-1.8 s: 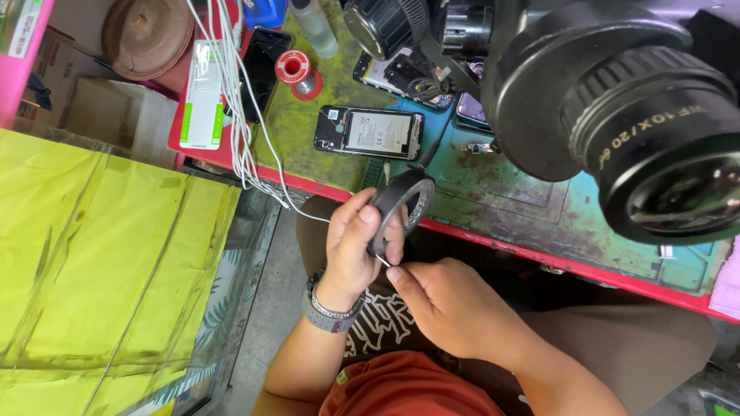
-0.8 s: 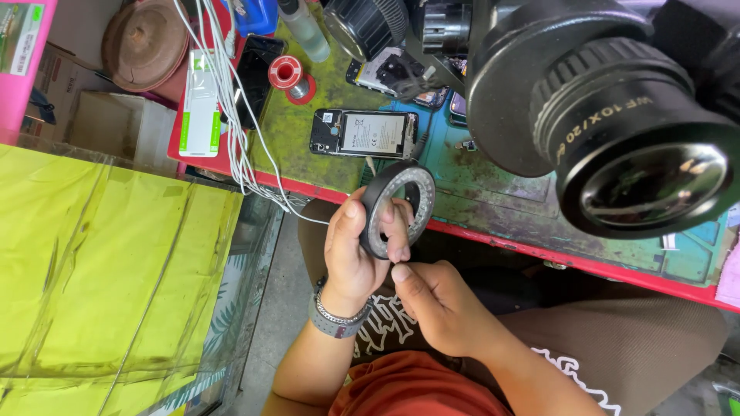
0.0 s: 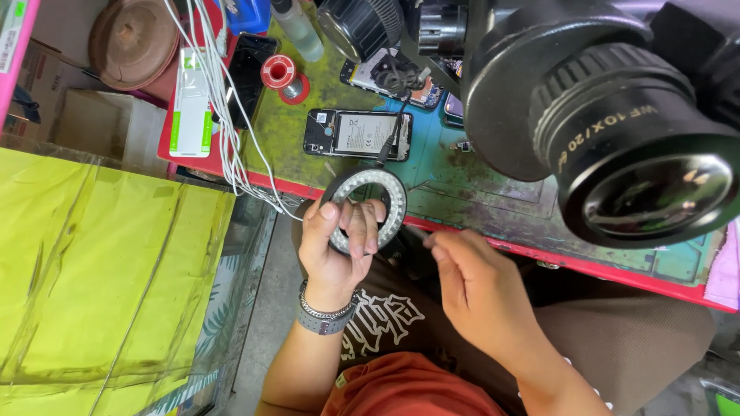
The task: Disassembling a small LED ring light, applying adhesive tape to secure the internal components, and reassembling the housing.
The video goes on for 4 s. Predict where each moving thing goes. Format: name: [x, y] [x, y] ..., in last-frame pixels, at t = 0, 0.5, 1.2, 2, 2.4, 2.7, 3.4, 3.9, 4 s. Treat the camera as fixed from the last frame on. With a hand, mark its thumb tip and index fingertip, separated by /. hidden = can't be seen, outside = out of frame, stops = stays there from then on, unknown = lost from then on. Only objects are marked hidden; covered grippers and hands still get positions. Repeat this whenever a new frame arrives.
black LED ring light with cord: [365, 211] [375, 221] [392, 234] [379, 242] [383, 240] [375, 245] [377, 244] [393, 243] [390, 246]
thin metal pry tool: [421, 235] [425, 219] [438, 222] [430, 226] [428, 223] [426, 227] stops
left hand: [334, 206]/[348, 234] [364, 245]/[382, 243] [373, 267]/[398, 259] [341, 275]/[351, 228] [353, 269]/[362, 276] [336, 273]/[352, 281] [332, 270]/[352, 282] [377, 281]/[382, 283] [365, 280]/[392, 261]
right hand: [442, 254]/[431, 246] [444, 238]/[434, 227] [447, 225]/[457, 255] [440, 231]/[455, 265] [436, 229]/[456, 267] [434, 239]/[457, 274] [439, 239]/[470, 275] [438, 230]/[468, 267] [438, 233]/[476, 271]

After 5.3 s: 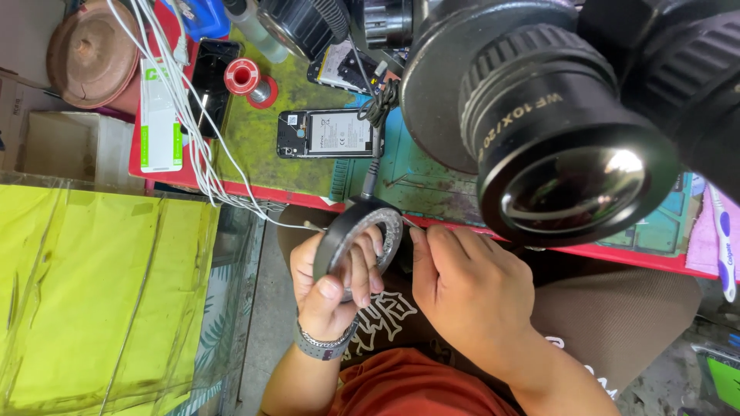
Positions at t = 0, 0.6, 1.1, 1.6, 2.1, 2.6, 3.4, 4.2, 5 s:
thin metal pry tool: [410, 224] [415, 225] [417, 227] [417, 216] [420, 234] [417, 253] [414, 223] [413, 217] [417, 230]
left hand: [332, 279]/[350, 287] [328, 275]/[345, 288] [317, 282]/[345, 294] [332, 273]/[370, 277] [332, 277]/[353, 280] [287, 251]/[319, 272] [326, 263]/[344, 277] [334, 264]/[350, 279] [335, 274]/[356, 288]
right hand: [420, 227]/[440, 270] [427, 230]/[457, 269] [428, 231]/[435, 262] [433, 217]/[434, 246] [429, 252]/[420, 249] [425, 277]/[412, 268] [423, 231]/[445, 263] [423, 220]/[451, 261] [427, 234]/[457, 273]

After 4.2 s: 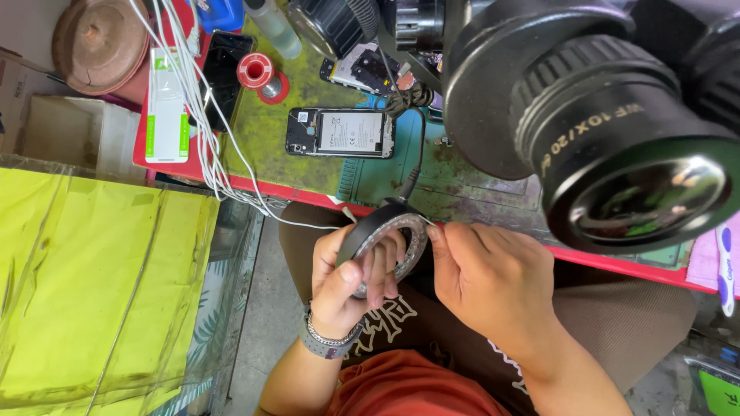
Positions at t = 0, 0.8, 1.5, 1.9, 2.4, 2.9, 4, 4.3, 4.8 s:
black LED ring light with cord: [384, 246] [389, 257] [383, 259] [380, 258] [369, 257] [380, 246] [359, 250] [357, 256] [356, 238]
thin metal pry tool: [428, 222] [431, 235] [430, 247] [427, 250] [429, 259] [438, 240] [380, 299] [369, 305] [359, 293]
left hand: [354, 265]/[365, 281] [355, 275]/[372, 289] [336, 265]/[350, 288] [324, 248]/[348, 281] [319, 245]/[340, 278] [330, 225]/[353, 256] [309, 236]/[342, 277] [304, 253]/[321, 233] [294, 226]/[326, 262]
right hand: [438, 225]/[464, 267] [441, 239]/[470, 279] [442, 251]/[494, 271] [427, 242]/[458, 275] [406, 274]/[453, 278] [420, 246]/[449, 254] [405, 311]/[392, 292] [398, 320]/[382, 293] [388, 307]/[378, 285]

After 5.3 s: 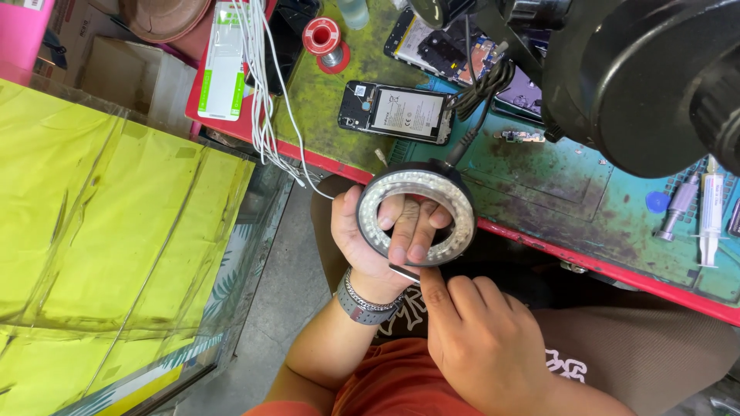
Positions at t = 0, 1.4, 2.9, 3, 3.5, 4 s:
black LED ring light with cord: [416, 214] [411, 216] [421, 233] [422, 233] [424, 238] [414, 242]
thin metal pry tool: [408, 274] [405, 276] [457, 233] [455, 234] [451, 244] [442, 248]
left hand: [353, 189]/[383, 234] [342, 204]/[377, 243] [401, 242]/[403, 264] [405, 243]/[404, 264] [412, 246]/[401, 271] [400, 241]/[417, 261]
right hand: [435, 290]/[425, 268] [431, 293]/[418, 265] [470, 227]/[475, 236] [468, 225]/[472, 232] [460, 240]/[467, 239] [447, 247]/[453, 235]

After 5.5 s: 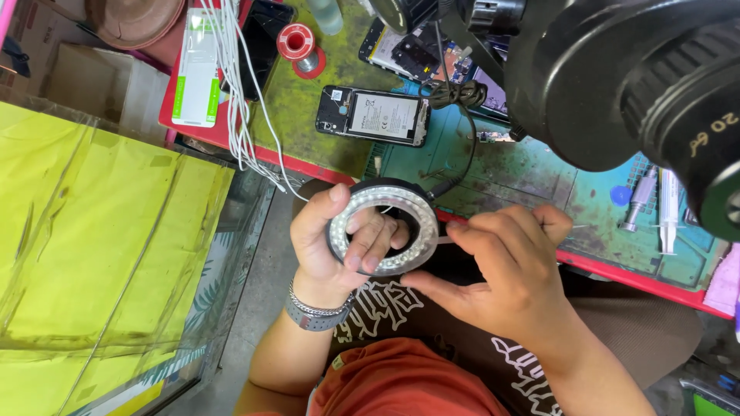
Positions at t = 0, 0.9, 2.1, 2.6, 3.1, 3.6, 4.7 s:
black LED ring light with cord: [383, 228] [400, 234] [425, 228] [413, 231] [416, 232] [405, 229] [408, 216]
thin metal pry tool: [445, 240] hidden hidden hidden [468, 258] [466, 260] [449, 248]
left hand: [342, 188]/[349, 238] [367, 203]/[368, 268] [406, 228]/[404, 260] [379, 217]/[388, 257] [361, 236]/[408, 249] [356, 215]/[399, 253] [362, 220]/[395, 247]
right hand: [401, 279]/[457, 237] [414, 281]/[454, 256] [445, 277]/[474, 255] [475, 263]/[473, 257] [467, 261]/[469, 271] [469, 262]/[471, 268] [448, 256]/[450, 269]

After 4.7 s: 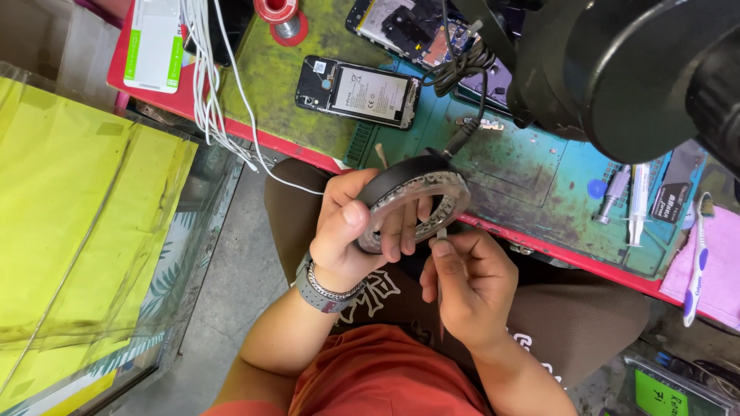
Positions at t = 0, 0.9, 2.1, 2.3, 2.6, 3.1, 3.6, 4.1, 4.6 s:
black LED ring light with cord: [410, 205] [417, 211] [424, 200] [421, 203] [422, 204] [412, 201] [397, 196] stops
thin metal pry tool: [442, 238] [435, 237] [434, 249] [426, 245] [416, 237] [417, 231] [425, 221] [418, 224] [414, 226]
left hand: [363, 207]/[393, 237] [365, 228]/[403, 230] [374, 196]/[393, 244] [372, 205]/[395, 230] [392, 234]/[394, 241] [362, 226]/[403, 218] [335, 221]/[361, 180] [332, 210]/[359, 152] [334, 215]/[351, 161]
right hand: [441, 246]/[441, 260] [445, 239]/[432, 245] [435, 262]/[432, 270] [430, 254]/[425, 268] [417, 242]/[415, 258] [420, 241]/[410, 250] [426, 229]/[413, 239] [424, 232]/[414, 242] [420, 232]/[409, 243]

